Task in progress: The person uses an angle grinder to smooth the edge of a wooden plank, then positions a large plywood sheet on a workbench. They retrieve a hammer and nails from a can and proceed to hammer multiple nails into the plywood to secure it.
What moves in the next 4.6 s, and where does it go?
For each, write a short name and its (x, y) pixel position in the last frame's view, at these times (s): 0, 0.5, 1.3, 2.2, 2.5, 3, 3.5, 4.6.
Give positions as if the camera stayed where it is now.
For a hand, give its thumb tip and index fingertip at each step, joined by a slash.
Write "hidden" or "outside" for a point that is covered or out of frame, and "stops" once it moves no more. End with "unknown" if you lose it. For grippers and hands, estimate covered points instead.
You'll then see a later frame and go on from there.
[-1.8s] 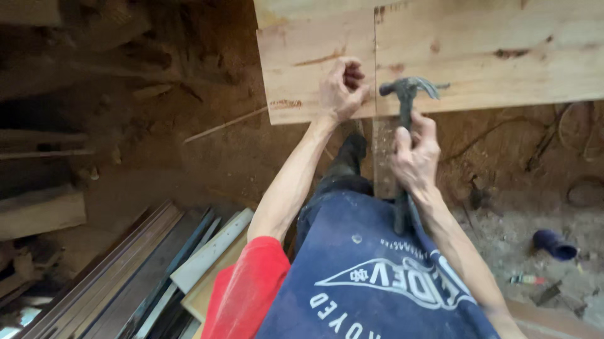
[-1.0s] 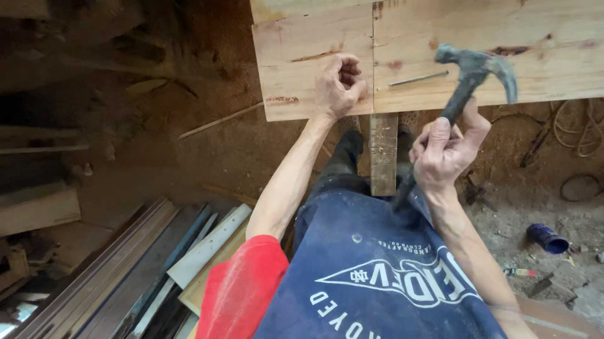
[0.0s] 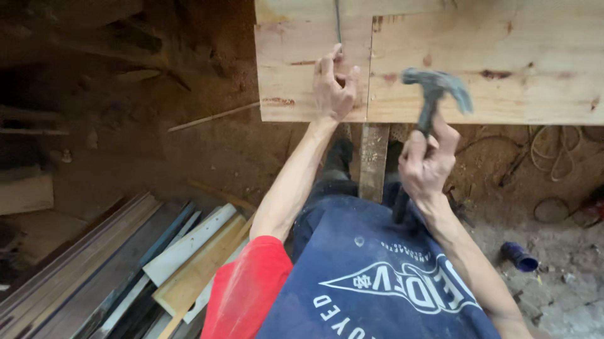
claw hammer: (423, 127) (459, 97) (464, 77) (464, 77) (480, 74) (500, 58) (426, 69) (423, 75)
long steel nail (punch): (338, 21) (356, 22) hidden (375, 73) stops
small nail: hidden hidden hidden (425, 103) (359, 108) (360, 98) (362, 103) (361, 109)
left hand: (354, 62)/(336, 41) (349, 39)/(345, 40) (421, 89)/(415, 78) (422, 107)/(411, 103) (362, 109)/(358, 114) (355, 95)/(348, 96) (349, 100)/(347, 104) (350, 106)/(346, 111)
right hand: (408, 132)/(420, 118) (467, 107)/(471, 83) (441, 10)/(444, 10) (429, 105)/(435, 97) (476, 100)/(478, 76) (485, 85)/(485, 72) (401, 102)/(386, 75) (396, 111)/(377, 90)

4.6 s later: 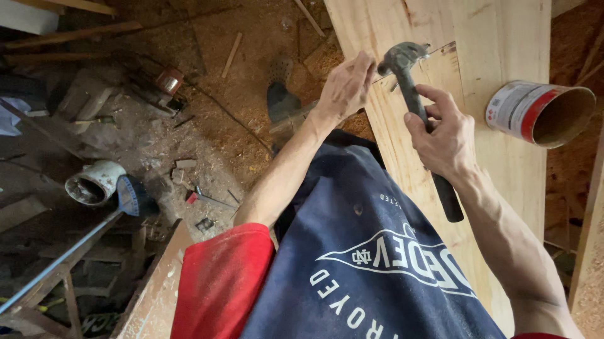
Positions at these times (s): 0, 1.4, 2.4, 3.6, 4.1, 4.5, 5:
claw hammer: (421, 118) (437, 90) (431, 98) (426, 105) (428, 120) (401, 129) (421, 150)
long steel nail (punch): (395, 85) (395, 85) (395, 85) (395, 85) (395, 85) (395, 85) (417, 54)
left hand: (374, 67)/(369, 65) (372, 70)/(360, 59) (356, 18)/outside (351, 24)/(350, 5) (352, 22)/(352, 6) (354, 24)/(354, 8) (408, 87)/(405, 65)
right hand: (411, 117)/(422, 88) (418, 87)/(423, 61) (416, 91)/(416, 70) (419, 103)/(421, 94) (413, 124)/(422, 106) (399, 132)/(406, 114) (432, 158)/(440, 154)

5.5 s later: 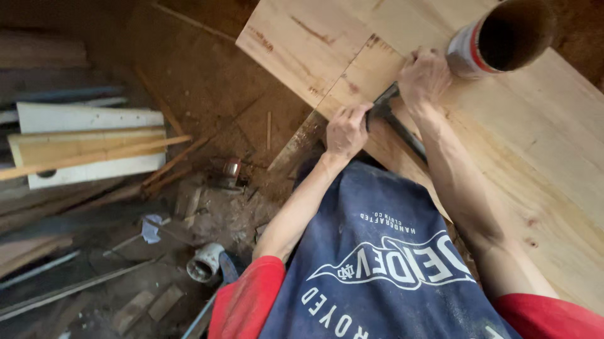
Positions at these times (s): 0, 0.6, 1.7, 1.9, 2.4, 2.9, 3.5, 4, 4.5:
claw hammer: (404, 134) (404, 134) (411, 129) (403, 101) (389, 94) (384, 88) (385, 79) (378, 68) (381, 54)
long steel nail (punch): (350, 72) (367, 86) (336, 76) (334, 63) (353, 124) hidden hidden hidden hidden
small nail: hidden (373, 103) (343, 62) (344, 61) (348, 64) (344, 65) stops
left hand: (364, 115)/(370, 105) (372, 111)/(369, 96) (337, 64)/(337, 60) (337, 63)/(336, 58) (341, 70)/(338, 59) (338, 63)/(331, 57) (343, 67)/(328, 63) stops
right hand: (412, 58)/(414, 55) (379, 99)/(381, 99) (406, 128)/(409, 123) (392, 102)/(400, 87) (372, 91)/(380, 75) (370, 89)/(377, 72) (365, 77)/(365, 51) (355, 62)/(355, 41) (356, 53)/(352, 31)

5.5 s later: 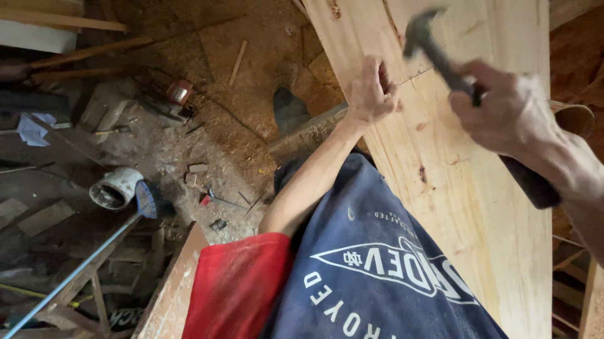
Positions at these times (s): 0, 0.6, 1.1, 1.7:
claw hammer: (472, 97) (475, 98) (448, 124) (463, 138)
left hand: (391, 78)/(383, 68) (389, 80)/(381, 75) (389, 78)/(379, 74) (388, 144)/(391, 140)
right hand: (458, 96)/(454, 73) (464, 100)/(460, 77) (452, 120)/(452, 94) (408, 175)/(409, 167)

